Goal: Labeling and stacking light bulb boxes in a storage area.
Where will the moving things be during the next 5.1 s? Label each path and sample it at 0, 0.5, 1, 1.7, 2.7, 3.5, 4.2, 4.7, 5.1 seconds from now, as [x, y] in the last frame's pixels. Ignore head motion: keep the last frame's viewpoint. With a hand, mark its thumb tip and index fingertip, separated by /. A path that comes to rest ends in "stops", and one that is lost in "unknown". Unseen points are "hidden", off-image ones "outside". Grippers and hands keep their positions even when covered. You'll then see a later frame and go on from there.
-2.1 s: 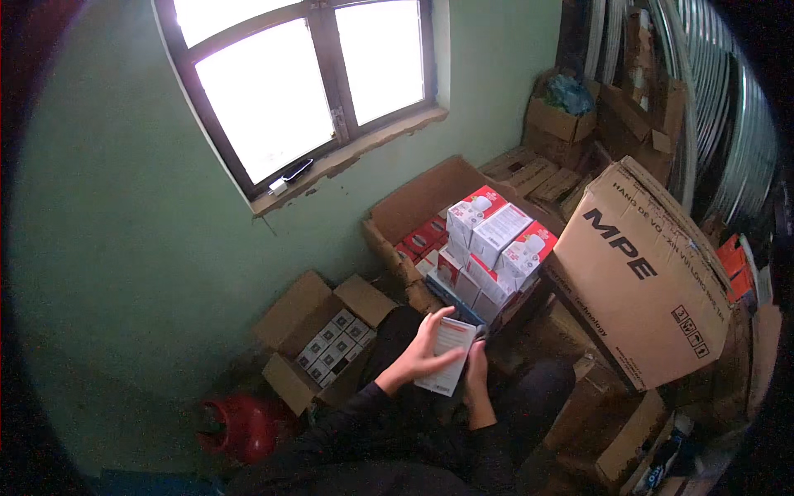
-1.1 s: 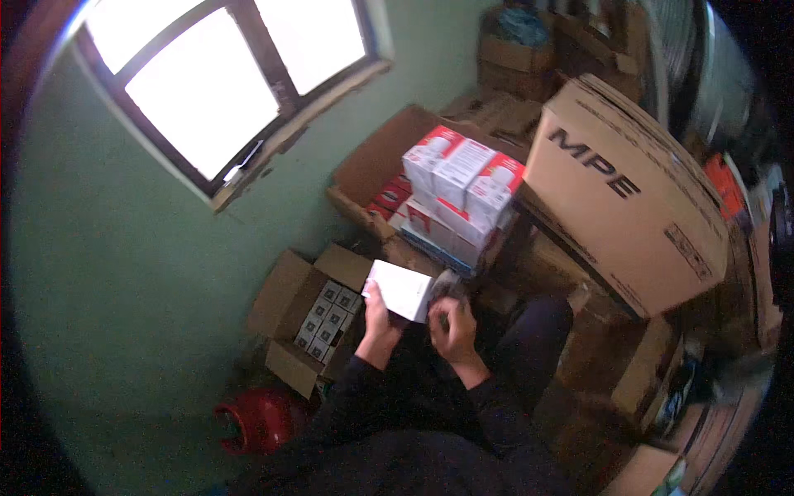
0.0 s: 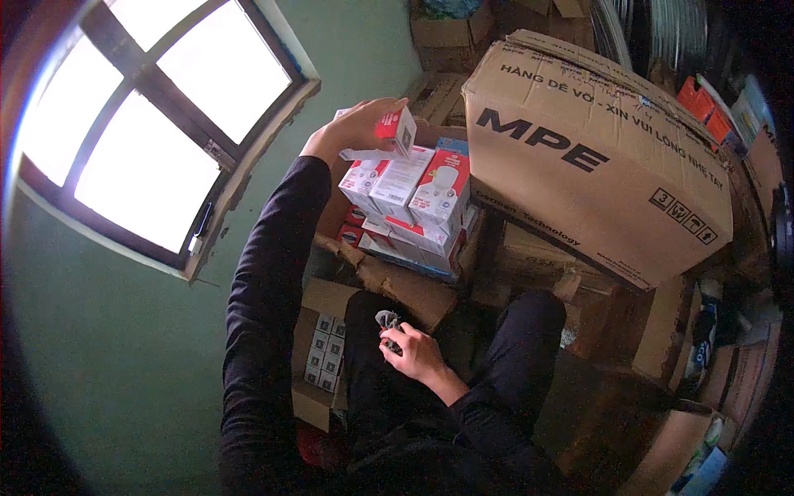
red and white light bulb box: [378, 131] [392, 145] [393, 141] [387, 140] stops
gray and pink patterned cloth: [390, 329] [388, 332] [388, 332] [388, 352] [408, 349] [418, 342] stops
left hand: [391, 152]/[405, 100] [396, 165]/[423, 118] [394, 165]/[432, 119] [333, 332]/[330, 336] [333, 379]/[339, 366] [332, 386]/[333, 375] [332, 385]/[333, 374] [375, 373]/[366, 366] [364, 385]/[345, 374]
right hand: [383, 348]/[384, 338] [382, 351]/[383, 340] [381, 353]/[384, 341] [384, 371]/[384, 361] [402, 367]/[400, 355] [413, 362]/[413, 350] [407, 359]/[410, 348] stops

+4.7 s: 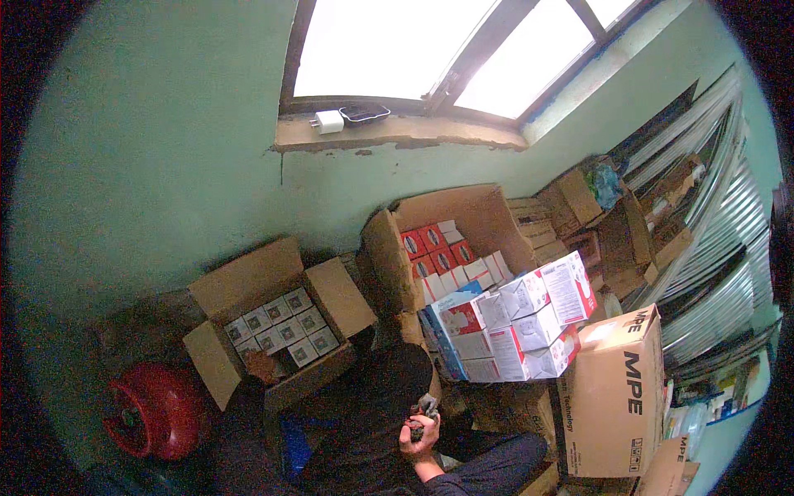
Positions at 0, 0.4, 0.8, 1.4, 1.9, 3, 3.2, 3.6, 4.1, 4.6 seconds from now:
red and white light bulb box: [266, 370] [270, 366] [266, 345] [422, 427] [431, 408] [410, 428] [398, 437] [377, 436] [408, 447] [385, 426]
gray and pink patterned cloth: [423, 415] [421, 414] [419, 410] [452, 422] [479, 430] [387, 453] [436, 391] [430, 404] [429, 416] [440, 406]
left hand: [287, 372]/[281, 358] [277, 381]/[263, 353] [259, 363]/[239, 337] [395, 406]/[389, 372] [407, 380]/[426, 377] [395, 409]/[425, 391] [400, 395]/[432, 390] [399, 381]/[416, 382] [425, 388]/[454, 396] [405, 374]/[415, 369]
right hand: [402, 425]/[414, 418] [402, 425]/[413, 416] [401, 418]/[412, 412] [472, 419]/[442, 395] [473, 431]/[480, 429] [379, 457]/[391, 453] [413, 414]/[424, 409] [413, 425]/[422, 425] [416, 433]/[426, 434] [427, 414]/[435, 419]

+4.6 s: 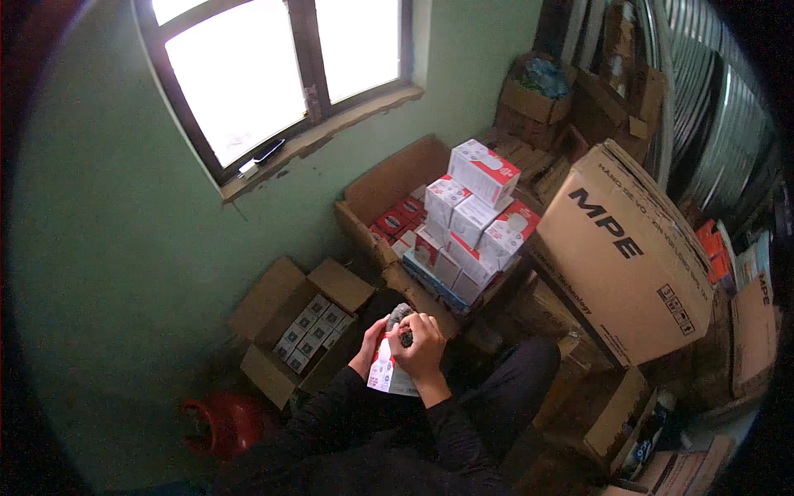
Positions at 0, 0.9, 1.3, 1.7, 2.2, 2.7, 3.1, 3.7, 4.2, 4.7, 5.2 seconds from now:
red and white light bulb box: [392, 368] [384, 380] [393, 349] [417, 323] [443, 319] [428, 336] [440, 336] [458, 330] [452, 333] [437, 342] [435, 333]
gray and pink patterned cloth: [401, 322] [430, 313] [405, 295] [380, 258] [439, 317] [433, 287] [438, 294] [443, 321] [440, 329] [434, 309] [407, 325]
left hand: [385, 314]/[402, 310] [386, 332]/[413, 332] [370, 305]/[385, 308] [362, 266]/[364, 276] [435, 332]/[424, 324] [431, 318]/[423, 314] [439, 322]/[431, 317] [447, 349]/[436, 343] [443, 356]/[436, 350] [443, 336]/[435, 331] [426, 327]/[415, 328]
right hand: [392, 334]/[400, 336] [429, 307]/[433, 304] [417, 322]/[420, 299] [433, 322]/[426, 304] [462, 321]/[444, 312] [449, 329]/[428, 327] [461, 324]/[442, 319] [483, 325]/[458, 316] [474, 325]/[451, 318] [458, 328]/[437, 324] [462, 323]/[455, 314]

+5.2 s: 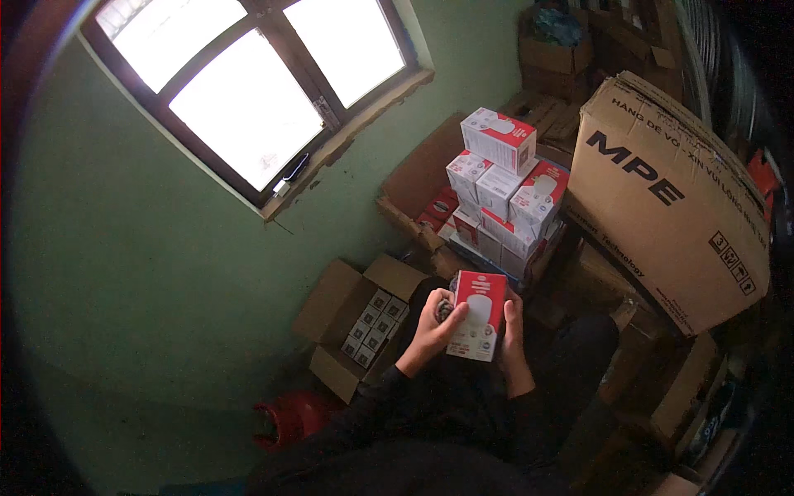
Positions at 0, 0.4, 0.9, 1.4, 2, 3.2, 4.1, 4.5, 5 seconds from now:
red and white light bulb box: [476, 315] [485, 312] [494, 304] [479, 320] [491, 305] [477, 325] [459, 317] [465, 329] [456, 316]
gray and pink patterned cloth: [444, 310] [455, 276] [478, 312] [453, 274] [471, 321] [458, 258] [501, 298] [492, 300] [452, 342]
left hand: [464, 310]/[454, 311] [485, 318]/[470, 305] [496, 341]/[485, 328] [478, 310]/[465, 303] [498, 354]/[487, 340] [457, 256]/[456, 264] [448, 297]/[458, 292] [443, 301]/[466, 307] [429, 300]/[461, 302]
right hand: [504, 301]/[499, 292] [497, 306]/[482, 297] [516, 301]/[486, 296] [498, 307]/[476, 307] [511, 302]/[484, 298] [493, 326]/[484, 309] [462, 320]/[487, 293] [478, 309]/[488, 296] [441, 344]/[452, 335]

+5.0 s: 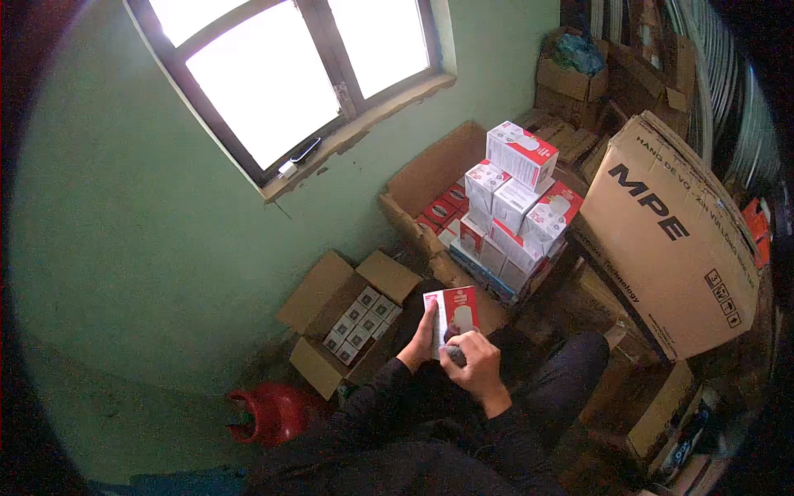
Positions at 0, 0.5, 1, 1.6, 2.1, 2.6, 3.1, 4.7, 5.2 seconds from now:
red and white light bulb box: [453, 322] [462, 341] [471, 366] [475, 363] [474, 361] [476, 361] [470, 364] [456, 330] [456, 334]
gray and pink patterned cloth: [454, 347] [490, 333] [478, 342] [490, 333] [495, 342] [503, 336] [487, 331] [454, 365] [473, 314]
left hand: [428, 303]/[458, 309] [459, 317]/[468, 321] [485, 369]/[490, 341] [487, 368]/[487, 335] [485, 368]/[485, 326] [486, 368]/[485, 327] [484, 364]/[486, 335] [428, 302]/[465, 308] [431, 301]/[462, 305]
right hand: [443, 349]/[454, 341] [478, 326]/[484, 326] [469, 342]/[477, 335] [483, 332]/[490, 326] [483, 349]/[489, 346] [489, 340]/[496, 337] [475, 336]/[483, 334] [436, 371]/[450, 364] [455, 319]/[467, 316]

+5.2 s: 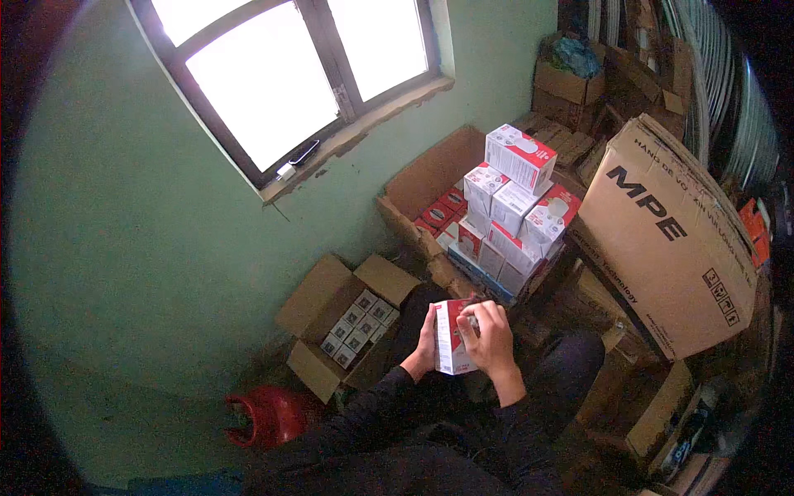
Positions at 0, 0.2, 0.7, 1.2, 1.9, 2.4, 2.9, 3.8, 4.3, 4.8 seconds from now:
red and white light bulb box: [455, 336] [456, 332] [437, 331] [438, 337] [477, 325] [485, 307] [477, 314] [473, 303] [478, 299] [460, 306]
gray and pink patterned cloth: [473, 316] [473, 295] [463, 303] [447, 288] [418, 262] [489, 302] [455, 279] [468, 301] [468, 312] [443, 331]
left hand: [430, 304]/[460, 308] [422, 303]/[457, 303] [405, 303]/[444, 297] [429, 315]/[448, 317] [409, 270]/[404, 267] [482, 299]/[469, 287] [451, 278]/[442, 279] [477, 318]/[456, 299] [473, 327]/[459, 311] [467, 333]/[443, 299]
right hand: [455, 322]/[466, 319] [462, 295]/[469, 292] [464, 329]/[463, 296] [457, 338]/[436, 324] [470, 346]/[490, 304] [463, 330]/[499, 294] [459, 333]/[494, 296] [463, 318]/[491, 293] [468, 316]/[499, 295] [462, 324]/[486, 290]

